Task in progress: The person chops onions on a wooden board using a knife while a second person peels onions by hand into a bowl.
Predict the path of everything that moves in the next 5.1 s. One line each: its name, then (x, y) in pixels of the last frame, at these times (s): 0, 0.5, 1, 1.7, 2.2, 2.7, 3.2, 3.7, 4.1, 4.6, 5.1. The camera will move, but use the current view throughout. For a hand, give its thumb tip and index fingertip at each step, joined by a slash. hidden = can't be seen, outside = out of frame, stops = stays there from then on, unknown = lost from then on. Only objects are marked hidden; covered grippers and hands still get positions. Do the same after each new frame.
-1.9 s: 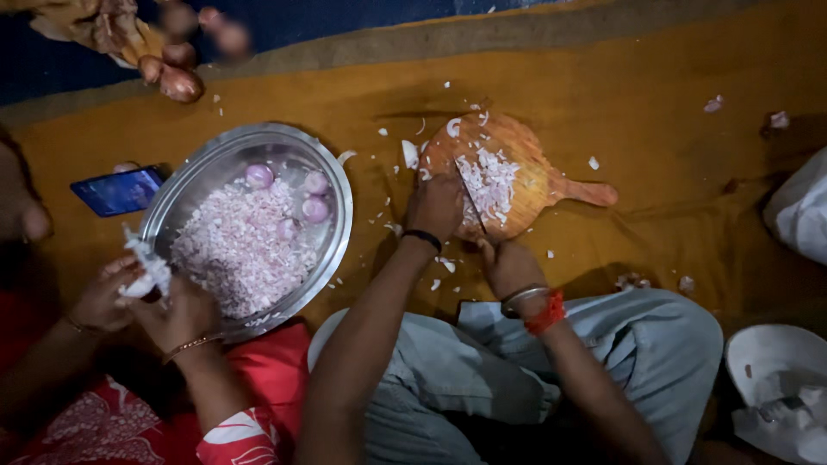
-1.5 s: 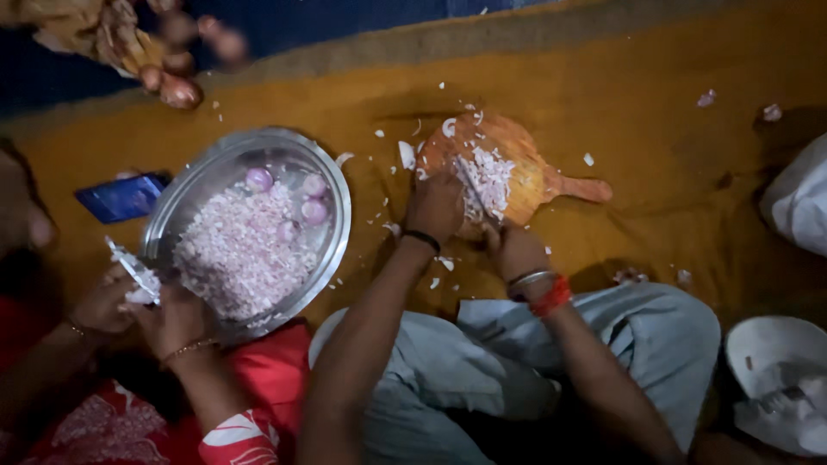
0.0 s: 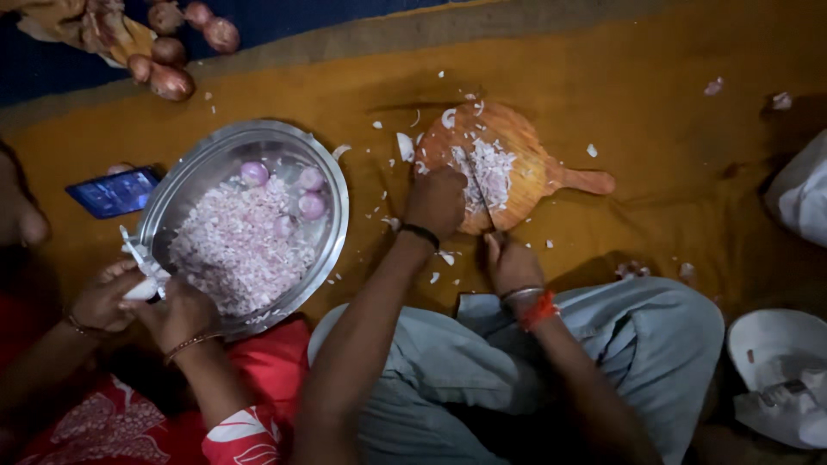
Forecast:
black-handled kitchen knife: (486, 204) (485, 198) (476, 207) (498, 190) (490, 186) (521, 168) (506, 204) (494, 196) (520, 175) (510, 192) (506, 166)
left hand: (460, 189)/(462, 190) (451, 188)/(451, 187) (446, 189)/(447, 188) (436, 193)/(437, 162) (449, 207)/(452, 172) (455, 209)/(465, 170) (465, 213)/(481, 168) (459, 209)/(456, 169) (449, 199)/(453, 173) (449, 205)/(452, 177) (451, 207)/(453, 177)
right hand: (491, 230)/(503, 241) (482, 230)/(486, 232) (481, 231)/(493, 239) (509, 204)/(514, 207) (494, 224)/(499, 228) (521, 195)/(529, 209) (507, 220)/(516, 228) (500, 217)/(506, 224) (527, 200)/(536, 210) (516, 206)/(530, 212) (514, 199)/(527, 212)

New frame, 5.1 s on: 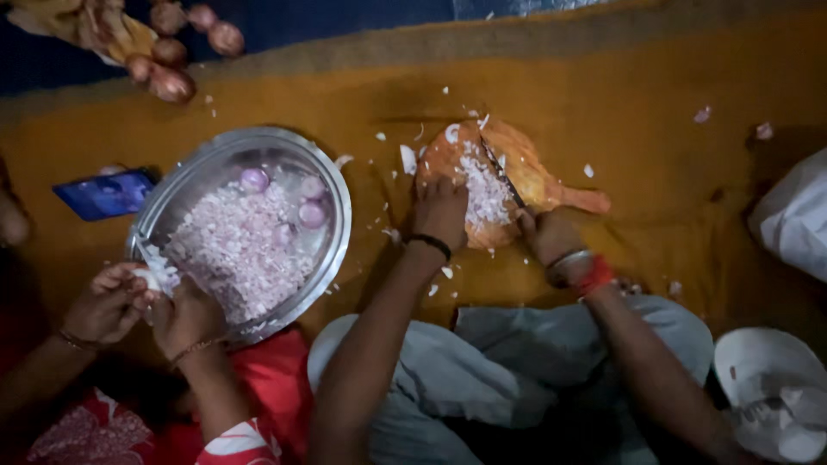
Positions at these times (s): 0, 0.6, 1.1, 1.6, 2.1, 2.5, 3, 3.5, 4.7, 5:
black-handled kitchen knife: (512, 190) (524, 185) (519, 202) (485, 229) (479, 237) (477, 240) (488, 235) (487, 241) (494, 223) (496, 211)
left hand: (457, 228)/(461, 199) (457, 225)/(460, 202) (455, 207)/(462, 205) (461, 212)/(461, 215) (463, 204)/(463, 210) (458, 225)/(461, 220) (470, 214)/(468, 218) stops
right hand: (520, 223)/(530, 236) (538, 204)/(538, 208) (521, 234)/(531, 251) (491, 264)/(504, 276) (486, 260)/(493, 264) (482, 255)/(496, 267) (488, 262)/(497, 272) (494, 259)/(504, 263) (504, 250)/(501, 249) (505, 243)/(503, 244)

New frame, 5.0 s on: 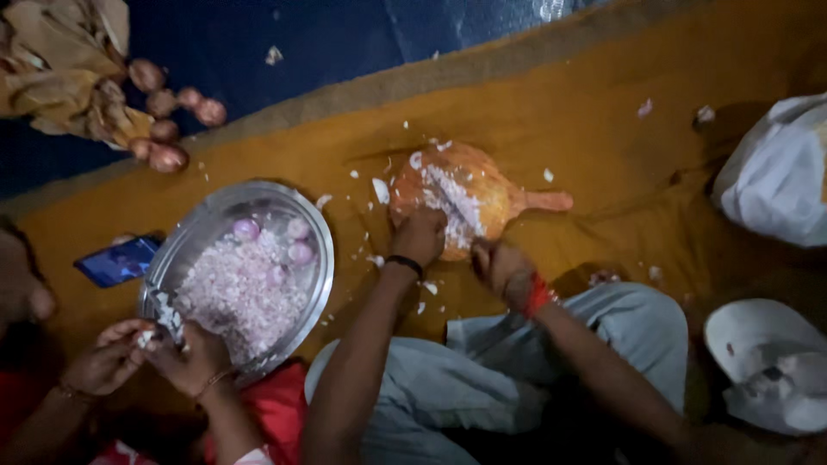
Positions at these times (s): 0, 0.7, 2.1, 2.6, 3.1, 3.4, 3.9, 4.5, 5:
black-handled kitchen knife: (463, 220) (492, 233) (521, 183) (515, 210) hidden hidden hidden hidden (540, 197)
round wooden cutting board with handle: (454, 200) (454, 200) (454, 203) (449, 218) (346, 240) (295, 286) (288, 273) (336, 255) (464, 200)
pile of chopped onion: (454, 205) (449, 208) (448, 211) (444, 225) (327, 244) hidden hidden hidden hidden
left hand: (436, 229)/(439, 229) (461, 262)/(451, 197) (411, 183)/(400, 153) (413, 215)/(391, 190) (408, 241)/(402, 220) (253, 262)/(249, 258) (246, 246)/(244, 239) (224, 280)/(209, 265) (284, 262)/(277, 242)
right hand: (474, 249)/(475, 250) (505, 261)/(524, 288) (541, 211)/(542, 193) (532, 247)/(523, 223) (466, 250)/(444, 226) (387, 276)/(372, 260) (376, 271)/(374, 256) (441, 261)/(418, 238) (546, 209)/(545, 180)

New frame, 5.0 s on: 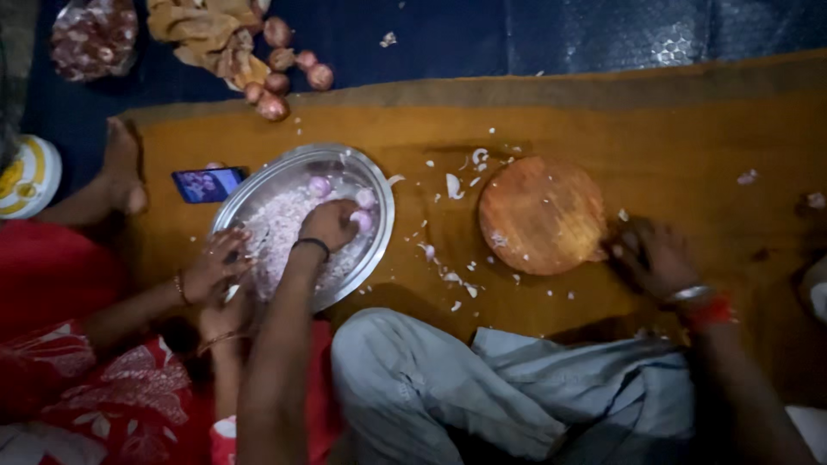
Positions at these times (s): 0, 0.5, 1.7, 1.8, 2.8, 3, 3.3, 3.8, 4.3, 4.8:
black-handled kitchen knife: (612, 236) (593, 236) (585, 216) (597, 223) (529, 252) (527, 257) (529, 259) (537, 249) (525, 238) (524, 248)
peeled onion: (360, 221) (399, 193) (558, 199) (558, 199) (526, 219) (526, 220) (531, 227) (519, 228) (519, 234) (519, 237)
left hand: (354, 226)/(352, 208) (415, 210)/(402, 185) (497, 212)/(494, 176) (522, 212)/(513, 184) (520, 233)/(525, 221) (520, 231)/(523, 223) (523, 234)/(527, 221) (520, 237)/(525, 217) (518, 234)/(521, 227) (522, 238)/(520, 230)
right hand: (615, 249)/(622, 221) (590, 246)/(596, 228) (575, 241)/(585, 226) (590, 237)/(602, 226) (528, 286)/(539, 280) (525, 286)/(532, 283) (522, 289)/(518, 289) (527, 289)/(533, 281) (528, 263)/(529, 275) (526, 279)/(528, 283)

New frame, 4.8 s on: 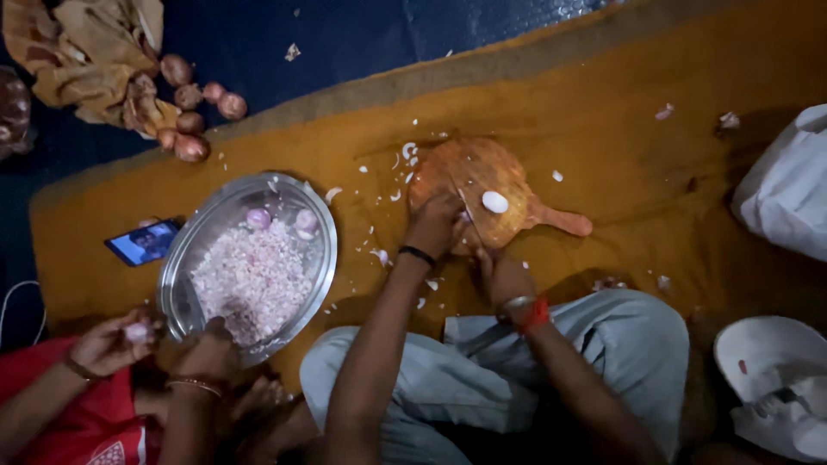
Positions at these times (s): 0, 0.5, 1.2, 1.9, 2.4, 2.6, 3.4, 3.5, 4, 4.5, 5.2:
black-handled kitchen knife: (472, 223) (470, 223) (465, 210) (469, 222) (465, 210) (480, 203) (505, 208) (506, 206) (506, 207) (501, 208) (472, 215)
peeled onion: (461, 217) (460, 211) (459, 202) (464, 195) (467, 199) (470, 202) (478, 201) (480, 203) (482, 195) (479, 199) (491, 206)
left hand: (463, 218)/(460, 210) (464, 218)/(461, 210) (464, 217)/(465, 209) (463, 217)/(461, 209) (461, 213)/(461, 209) (460, 218)/(465, 204) (473, 215)/(476, 203) (475, 213)/(478, 202) (479, 194)/(484, 190) (478, 194)/(485, 193) (486, 205)/(488, 203)
right hand: (480, 254)/(485, 256) (477, 252)/(480, 253) (477, 247)/(478, 251) (477, 251)/(480, 257) (474, 230)/(476, 237) (485, 232)/(487, 243) (513, 237)/(510, 259) (513, 237)/(509, 256) (521, 231)/(500, 252) (519, 231)/(494, 255) (493, 245)/(476, 271)

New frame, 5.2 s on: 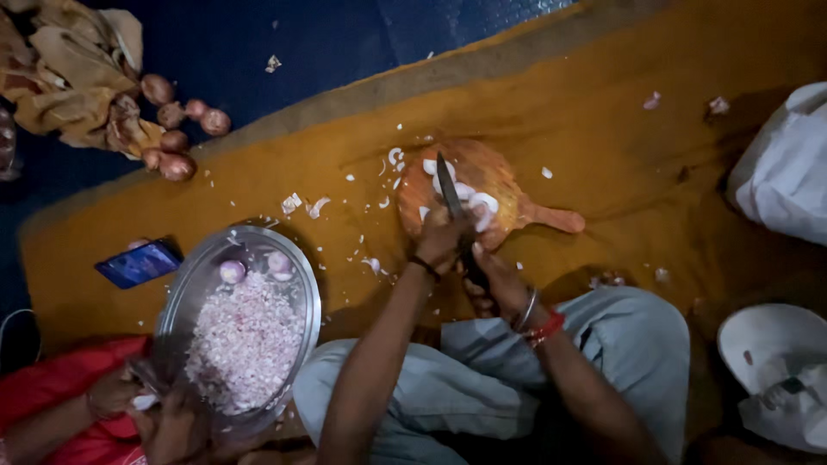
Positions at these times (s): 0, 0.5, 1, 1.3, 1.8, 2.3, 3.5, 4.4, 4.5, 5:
black-handled kitchen knife: (459, 223) (489, 228) (473, 222) (474, 224) (470, 223) (466, 225) (515, 211) (494, 213) (490, 213) (487, 228)
peeled onion: (479, 212) (447, 196) (450, 205) (460, 214) (469, 216) (472, 220) hidden (460, 220) (465, 227) (459, 211)
left hand: (474, 211)/(477, 208) (433, 196)/(440, 193) (447, 205)/(456, 201) (461, 209)/(468, 213) (468, 210)/(476, 210) (470, 221)/(471, 213) (500, 237)/(498, 228) (457, 231)/(456, 211) (469, 234)/(470, 216) (466, 233)/(469, 220)
right hand: (482, 253)/(466, 280) (504, 253)/(496, 284) (496, 243)/(475, 274) (495, 246)/(477, 277) (487, 244)/(470, 272) (483, 243)/(465, 270) (522, 244)/(513, 267) (487, 242)/(486, 254) (485, 244)/(485, 256) (481, 256)/(489, 247)

